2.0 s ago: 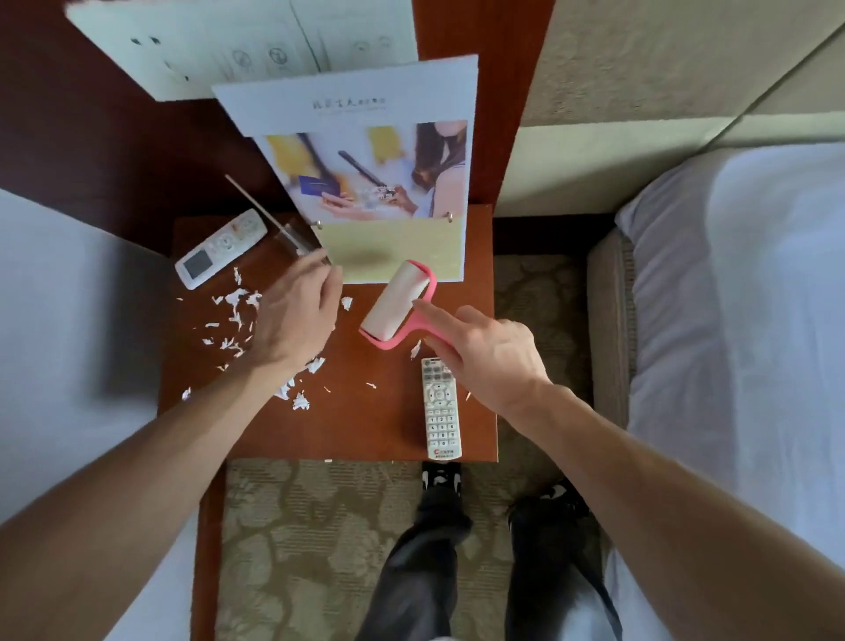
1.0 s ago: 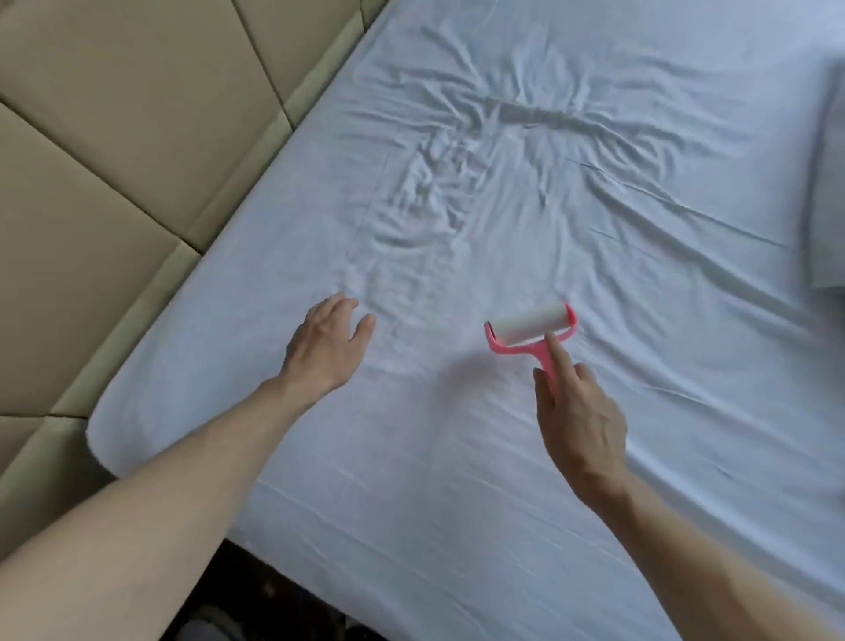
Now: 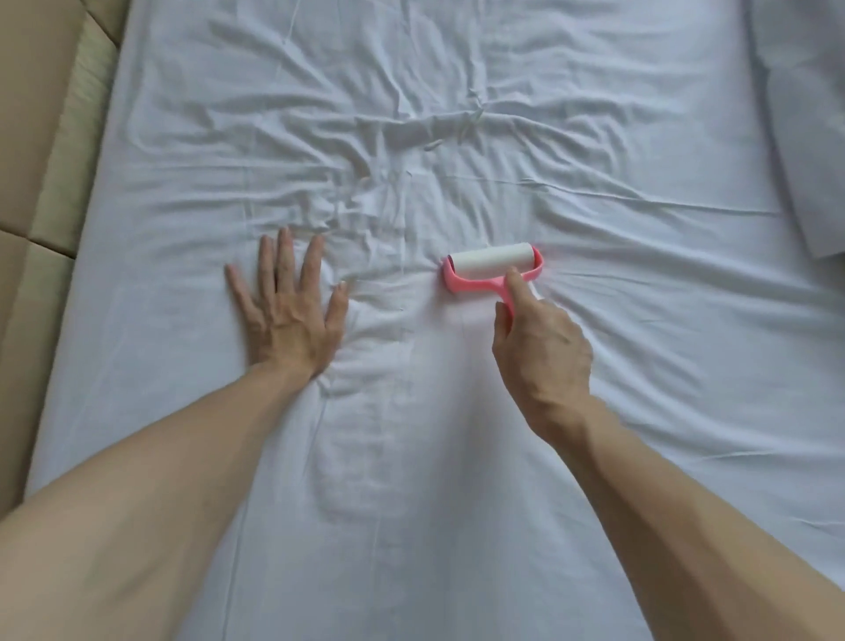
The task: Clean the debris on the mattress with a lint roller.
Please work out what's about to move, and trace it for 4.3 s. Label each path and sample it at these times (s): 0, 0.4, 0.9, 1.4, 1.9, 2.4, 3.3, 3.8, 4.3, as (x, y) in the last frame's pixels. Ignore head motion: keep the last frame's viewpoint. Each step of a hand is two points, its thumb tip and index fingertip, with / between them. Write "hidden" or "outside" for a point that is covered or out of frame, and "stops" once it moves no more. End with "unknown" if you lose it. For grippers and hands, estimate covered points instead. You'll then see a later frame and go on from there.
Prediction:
pink lint roller: (496, 272) (476, 184) (461, 113) (454, 72) (463, 154) (469, 141) (525, 412) (554, 381) (521, 265)
left hand: (337, 287)/(312, 241) (331, 292)/(310, 242) (331, 294)/(308, 247) (331, 294)/(308, 247) (332, 294)/(310, 247) (332, 294)/(311, 243) (356, 384)/(314, 328) (428, 338)/(409, 307) (430, 236)/(435, 229)
right hand: (510, 305)/(514, 267) (488, 213)/(496, 179) (474, 144)/(480, 105) (474, 89)/(476, 88) (468, 194)/(477, 145) (475, 177)/(478, 136) (533, 452)/(540, 397) (561, 434)/(575, 378) (534, 295)/(534, 253)

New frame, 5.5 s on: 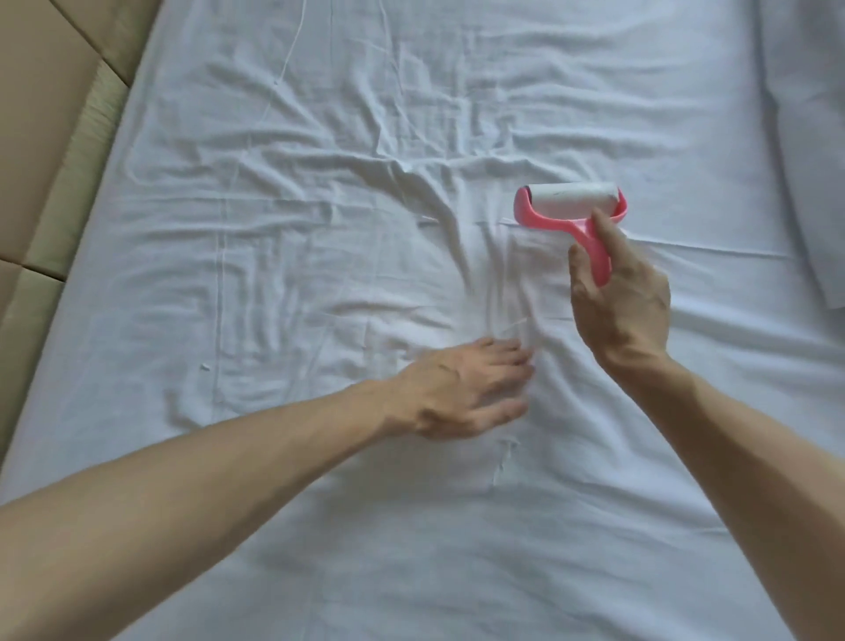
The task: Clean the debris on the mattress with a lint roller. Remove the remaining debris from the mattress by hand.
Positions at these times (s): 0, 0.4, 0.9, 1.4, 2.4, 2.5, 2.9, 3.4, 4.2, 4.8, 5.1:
pink lint roller: (573, 214) (589, 282) (474, 416) outside hidden hidden hidden hidden hidden hidden hidden
left hand: (520, 400)/(527, 366) (492, 327)/(470, 267) (483, 605)/(481, 550) outside outside outside outside outside (311, 188)/(305, 172) (353, 95)/(336, 53) (354, 87)/(335, 47)
right hand: (582, 246)/(594, 208) (594, 314)/(610, 266) (499, 407)/(518, 350) outside outside outside outside outside (466, 134)/(485, 103) (464, 87)/(462, 69) (467, 38)/(470, 3)

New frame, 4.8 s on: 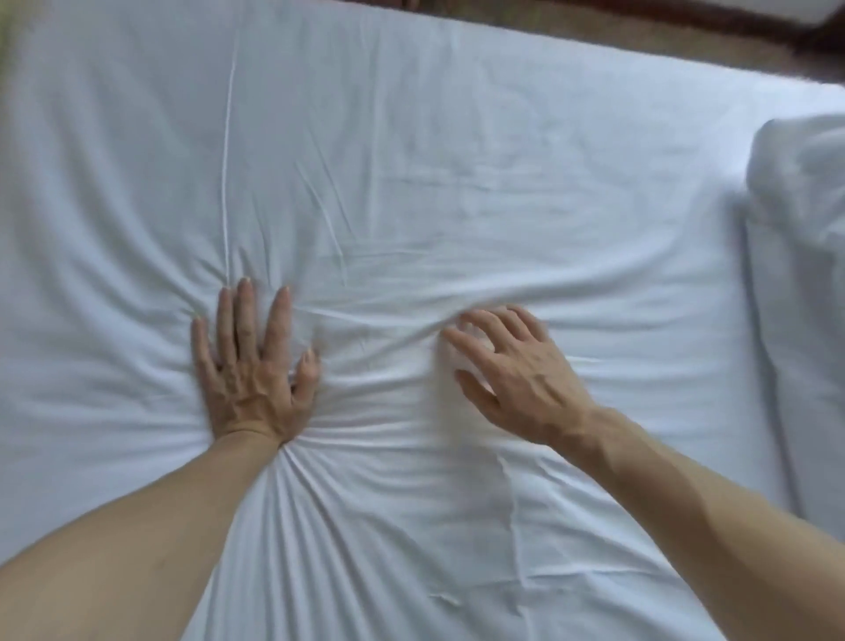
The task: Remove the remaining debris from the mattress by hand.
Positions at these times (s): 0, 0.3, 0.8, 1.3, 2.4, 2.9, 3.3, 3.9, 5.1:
left hand: (304, 350)/(275, 293) (306, 347)/(273, 288) (308, 346)/(276, 288) (475, 605)/(475, 505) (303, 512)/(272, 460) (297, 513)/(277, 461) (302, 504)/(275, 447) outside/(325, 568) outside
right hand: (463, 368)/(455, 329) (465, 308)/(461, 249) (434, 333)/(441, 274) (442, 332)/(448, 275) (439, 343)/(442, 283) outside outside (483, 601)/(464, 541) outside

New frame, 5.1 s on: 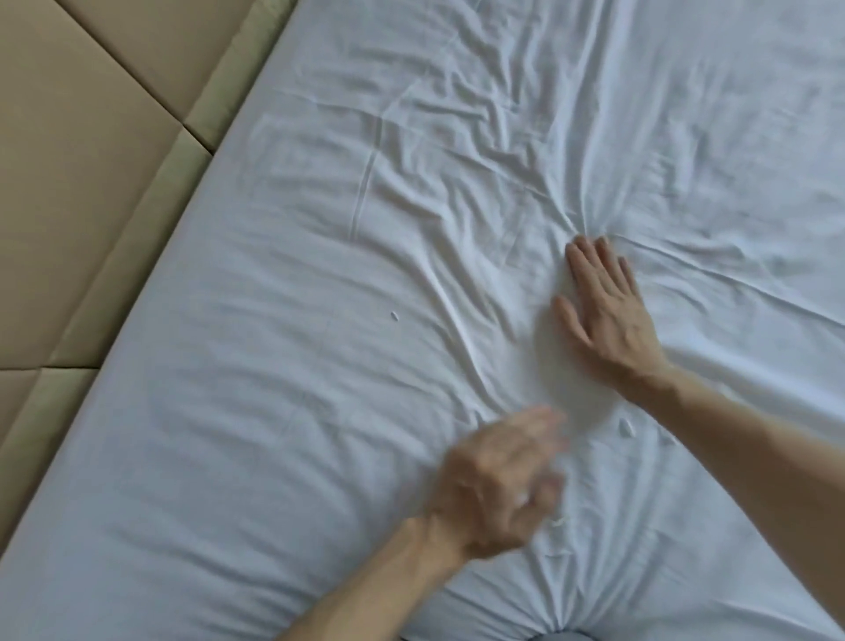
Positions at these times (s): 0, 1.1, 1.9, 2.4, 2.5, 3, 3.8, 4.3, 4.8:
small bunch of white paper scraps: (634, 431) (634, 431) (634, 431) (634, 431) (634, 431) (634, 431) (634, 431) (497, 551) (526, 611)
left hand: (551, 458)/(556, 423) (501, 281)/(484, 253) (571, 331)/(543, 273) (517, 441)/(526, 409) (423, 404)/(427, 368) outside/(621, 574) outside/(552, 569) outside/(288, 584) outside/(574, 611)
right hand: (558, 298)/(575, 248) (631, 348)/(618, 312) (753, 307)/(777, 259) (552, 450)/(553, 391) (521, 514)/(507, 453) (731, 551)/(762, 505) outside/(741, 606) outside/(519, 617) outside/(683, 572)

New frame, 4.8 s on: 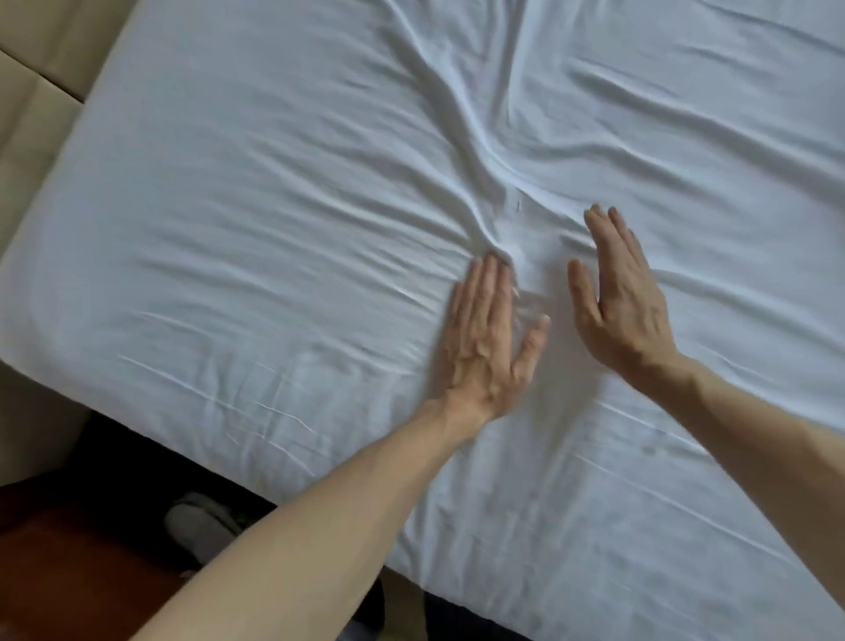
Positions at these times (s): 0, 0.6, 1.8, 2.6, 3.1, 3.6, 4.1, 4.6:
small bunch of white paper scraps: (458, 272) (486, 312) (428, 360) (435, 346) (447, 345) (495, 334) (437, 333) (423, 331)
left hand: (540, 315)/(500, 266) (258, 194)/(240, 170) (405, 326)/(375, 285) (404, 337)/(383, 304) (446, 349)/(440, 351) (487, 366)/(491, 339) (436, 340)/(433, 339) (426, 334)/(413, 339)
right hand: (579, 260)/(595, 213) (390, 401)/(383, 343) (429, 420)/(446, 367) (512, 372)/(521, 335) (505, 346)/(503, 348) (488, 340)/(488, 340) (528, 346)/(528, 323) (428, 445)/(475, 391)

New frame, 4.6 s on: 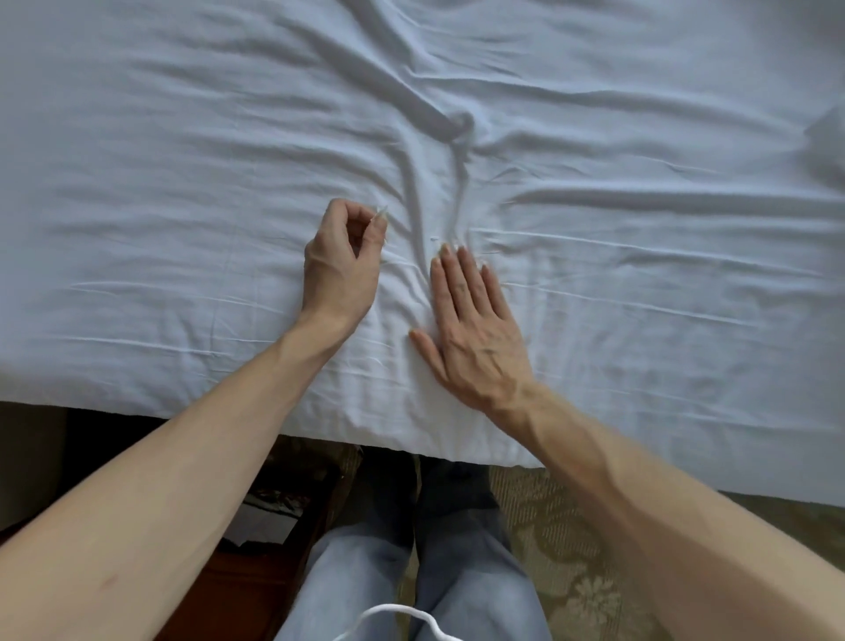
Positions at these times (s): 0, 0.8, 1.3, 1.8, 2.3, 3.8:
small bunch of white paper scraps: (380, 211) (449, 217) (427, 213) (419, 205) (401, 257) outside
left hand: (384, 210)/(373, 224) (449, 219)/(435, 224) (434, 215)/(421, 220) (422, 208)/(410, 215) (401, 260)/(389, 272) outside
right hand: (419, 326)/(449, 262) (632, 310)/(683, 266) (407, 319)/(463, 262) (466, 309)/(522, 261) (539, 312)/(547, 309) outside

